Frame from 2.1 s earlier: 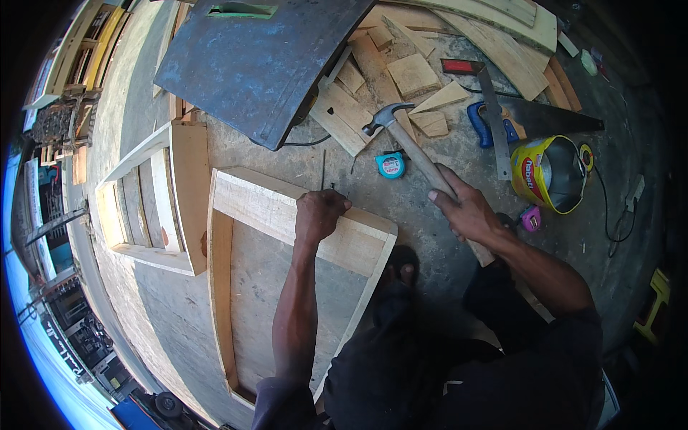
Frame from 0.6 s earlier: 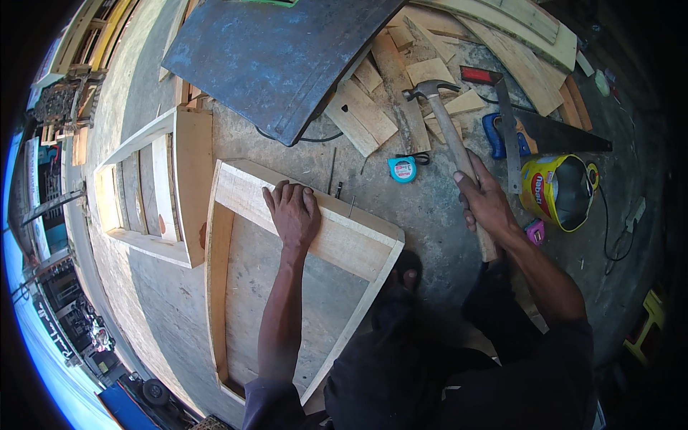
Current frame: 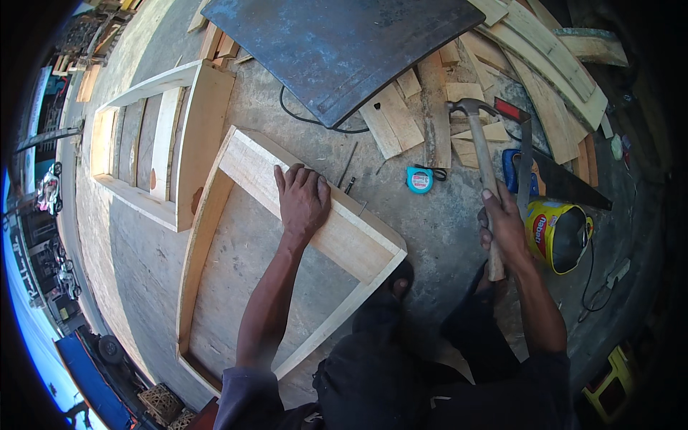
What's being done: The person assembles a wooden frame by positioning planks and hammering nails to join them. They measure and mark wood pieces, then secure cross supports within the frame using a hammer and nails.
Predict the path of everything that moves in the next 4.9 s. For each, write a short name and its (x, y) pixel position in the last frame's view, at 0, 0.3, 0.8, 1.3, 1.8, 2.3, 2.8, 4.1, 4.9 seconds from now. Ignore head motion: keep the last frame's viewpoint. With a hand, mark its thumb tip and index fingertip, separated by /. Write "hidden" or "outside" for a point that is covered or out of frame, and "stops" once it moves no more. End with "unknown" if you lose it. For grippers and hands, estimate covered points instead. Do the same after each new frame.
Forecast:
claw hammer with wooden handle: (484, 172) (478, 174) (422, 233) (487, 195) (447, 222) (413, 251) (443, 219) (468, 204) (468, 204)
open wooden frame with curved rails: (282, 258) (272, 256) (264, 261) (262, 268) (261, 267) (254, 272) (243, 280) (201, 354) (181, 354)
left hand: (322, 180)/(319, 177) (323, 181)/(318, 177) (323, 183)/(321, 181) (324, 183)/(320, 180) (324, 187)/(319, 183) (321, 184)/(317, 183) (323, 185)/(319, 181) (166, 381)/(182, 379) (119, 354)/(120, 354)
right hand: (470, 207)/(473, 191) (467, 208)/(470, 195) (437, 254)/(441, 244) (479, 206)/(476, 205) (447, 248)/(451, 250) (422, 278)/(429, 272) (456, 252)/(463, 244) (190, 296)/(216, 306) (330, 371)/(292, 365)

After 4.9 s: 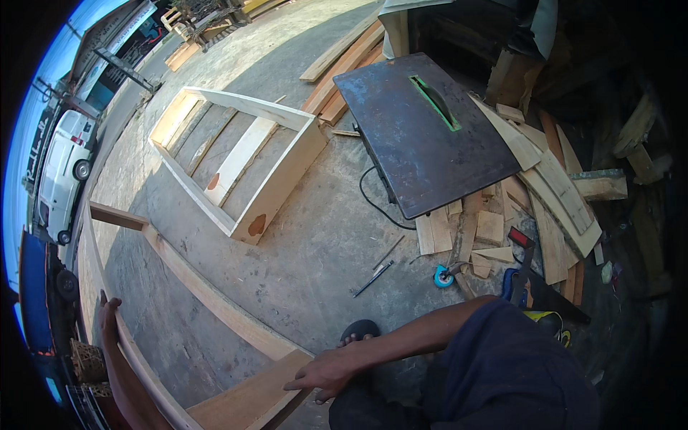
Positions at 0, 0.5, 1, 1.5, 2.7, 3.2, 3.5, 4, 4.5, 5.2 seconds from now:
open wooden frame with curved rails: (183, 333) (287, 278) (285, 331) stops
long wide pale plank: (554, 197) (554, 197) (508, 179) (515, 196) (512, 198) (562, 205) (545, 218) (546, 212) (434, 255) (427, 316)
medium plank with dark grain streaks: hidden hidden (561, 211) (551, 199) (536, 206) stops
short flat tan plank: (564, 191) (564, 191) (529, 216) (488, 224) stops
thick bark-edged plank: (597, 186) (597, 186) (597, 186) (593, 187) (579, 204) stops
left hand: (108, 295)/(106, 296) (302, 283)/(285, 271) (390, 292)/(387, 284) (398, 331)/(405, 319) (411, 357)/(405, 342) (410, 352)/(408, 338) (411, 350)/(414, 338) (224, 404)/(185, 386) (233, 329)/(271, 298) (323, 365)/(332, 352)
right hand: (322, 400)/(287, 386) (522, 234)/(517, 216) (536, 252)/(552, 240) (556, 242)/(560, 251) (529, 265)/(540, 259) (601, 268)/(607, 265) (582, 272)/(575, 282) (586, 271)/(576, 293) (596, 259)/(593, 276) (464, 296)/(467, 292)

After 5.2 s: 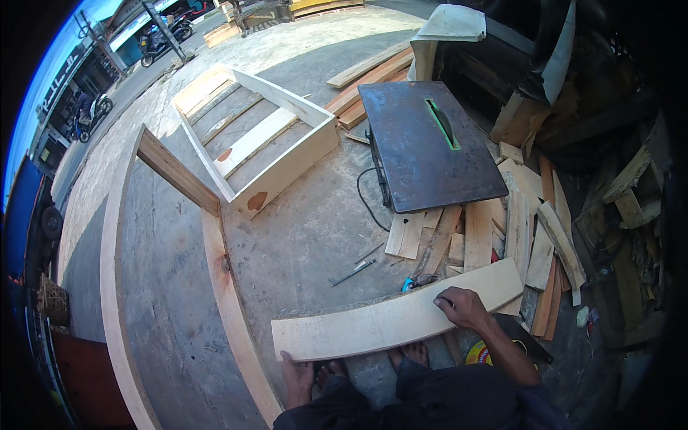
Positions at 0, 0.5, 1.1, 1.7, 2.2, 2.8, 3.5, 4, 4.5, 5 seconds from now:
long wide pale plank: (398, 320) (388, 321) (379, 207) (251, 137) hidden hidden hidden hidden hidden hidden
medium plank with dark grain streaks: (518, 231) (518, 231) (518, 231) (518, 231) (518, 231) (528, 248) (541, 237) (386, 277) (380, 247) (380, 247)
thin brown pencil: (369, 254) (369, 254) (369, 254) (369, 254) (369, 254) (369, 254) (369, 254) (369, 254) (354, 270) (339, 285)
left hand: (287, 351)/(297, 342) (277, 349)/(290, 337) (304, 363)/(323, 347) (207, 264)/(217, 243) (251, 122)/(263, 130) (256, 175)/(258, 178) (231, 197)/(235, 202) (307, 272)/(306, 266) (300, 256)/(299, 250) (357, 301)/(353, 298)
right hand: (438, 303)/(441, 301) (428, 327)/(422, 322) (336, 294)/(343, 281) (307, 322)/(290, 311) (400, 294)/(382, 285) (516, 284)/(539, 270) (552, 290)/(525, 265) (424, 296)/(415, 270) (392, 316)/(388, 306) (411, 303)/(408, 289)

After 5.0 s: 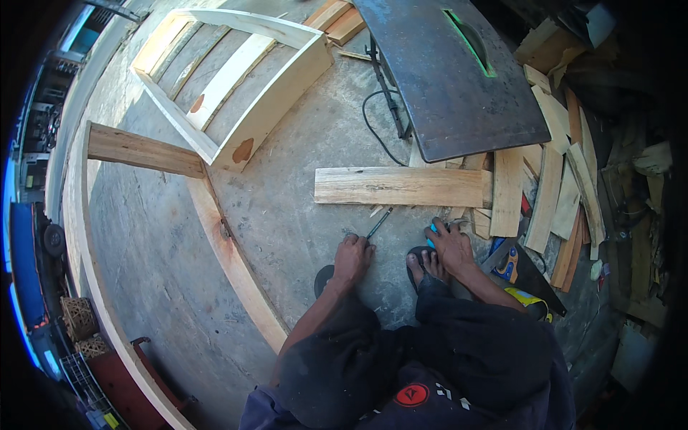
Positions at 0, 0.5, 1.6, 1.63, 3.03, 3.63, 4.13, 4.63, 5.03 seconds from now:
open wooden frame with curved rails: (172, 274) (172, 274) (172, 274) (172, 274) (172, 274) (172, 274) (172, 274) (207, 377) (201, 395)
medium plank with dark grain streaks: (398, 186) (398, 186) (398, 186) (398, 186) (334, 189) (207, 354) (206, 350) (228, 359) (204, 359)
teal and pink tape measure: (432, 234) (401, 257) (290, 195) (290, 196) hidden (283, 398) (223, 427) (244, 417) outside
thin brown pencil: (355, 235) hidden (296, 210) (296, 210) (386, 193) stops
left hand: (375, 246)/(370, 242) (410, 235)/(404, 221) (302, 196)/(294, 194) (302, 195)/(294, 193) (319, 327)/(319, 325) (273, 386)/(264, 378) (213, 427)/(219, 399) (221, 424)/(214, 384) outside/(201, 402)
right hand: (435, 249)/(431, 232) (408, 262)/(403, 232) (478, 194)/(482, 200) (479, 194)/(483, 200) (397, 205)/(396, 171) (204, 381)/(180, 367) (204, 380)/(183, 364) stops

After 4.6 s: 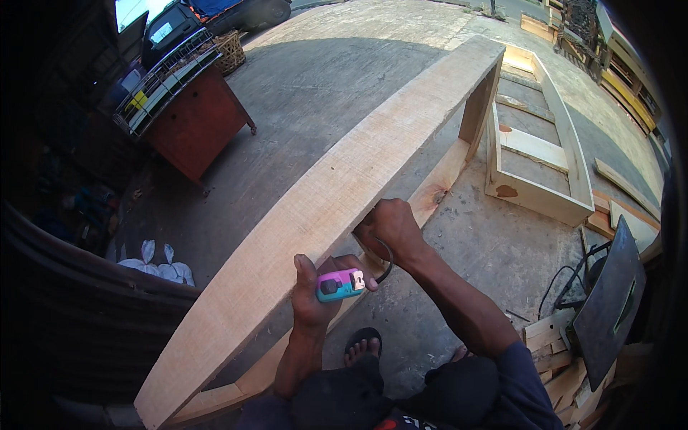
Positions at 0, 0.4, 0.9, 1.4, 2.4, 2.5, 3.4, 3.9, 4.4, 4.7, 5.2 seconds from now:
open wooden frame with curved rails: (328, 220) (325, 220) (325, 226) (408, 189) (408, 189) (408, 189) (367, 203) (336, 200) (334, 204) (335, 211) (334, 212)
medium plank with dark grain streaks: (365, 242) (362, 216) (355, 214) (356, 219) (362, 225) (362, 225) (362, 225) (362, 225) (362, 225) (362, 225) (356, 217)
teal and pink tape measure: (340, 284) (339, 281) (343, 283) (350, 268) (424, 340) stops
yellow tin can of nails: hidden hidden hidden hidden outside outside (505, 272) stops
left hand: (280, 250)/(337, 233) (282, 249)/(349, 228) (306, 254)/(331, 228) (333, 247)/(326, 232) (280, 212)/(291, 175) unknown
right hand: (351, 223)/(356, 196) (349, 219)/(358, 197) (342, 225)/(357, 190) (346, 246)/(360, 180) outside outside (522, 279)/(526, 279) (498, 273)/(498, 270) (511, 264)/(512, 264) (484, 251)/(483, 243) (358, 227)/(359, 204)

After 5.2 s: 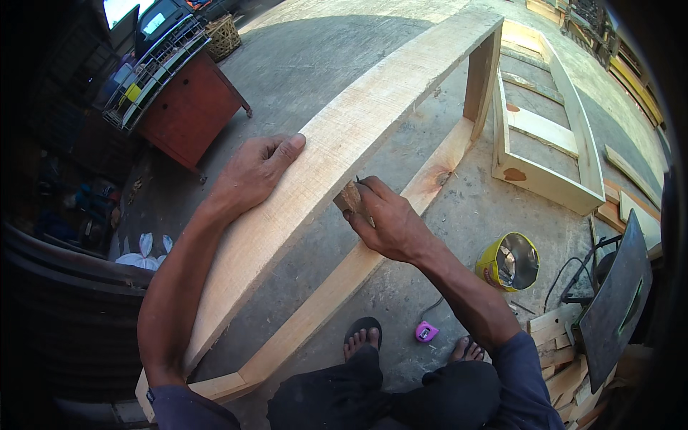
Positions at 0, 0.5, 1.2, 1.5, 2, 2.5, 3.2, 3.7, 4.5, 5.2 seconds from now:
open wooden frame with curved rails: (328, 199) (324, 202) (330, 203) (330, 204) (334, 203) (336, 203) (355, 196) (361, 190) (243, 299) (299, 244)
medium plank with dark grain streaks: (350, 204) (350, 207) (361, 223) (361, 223) (361, 223) (361, 223) (361, 223) (361, 223) (378, 201) (368, 222)
steel nail: (357, 181) (358, 184) (413, 198) (339, 149) (329, 168) (329, 164) stops
left hand: (309, 135)/(297, 164) (311, 133)/(292, 169) (317, 138)/(301, 167) (316, 137)/(305, 160) (317, 140)/(308, 159) (313, 145)/(301, 171) (281, 133)/(275, 161) (278, 137)/(273, 161) (316, 253)/(255, 207) (326, 309)/(305, 285)
right hand: (351, 216)/(352, 190) (350, 220)/(355, 197) (399, 201)/(388, 178) (343, 161)/(339, 147) (337, 158)/(336, 148) (338, 177)/(337, 165) (503, 266)/(505, 249) (485, 391)/(505, 385) (387, 181)/(388, 171) (378, 235)/(373, 220)

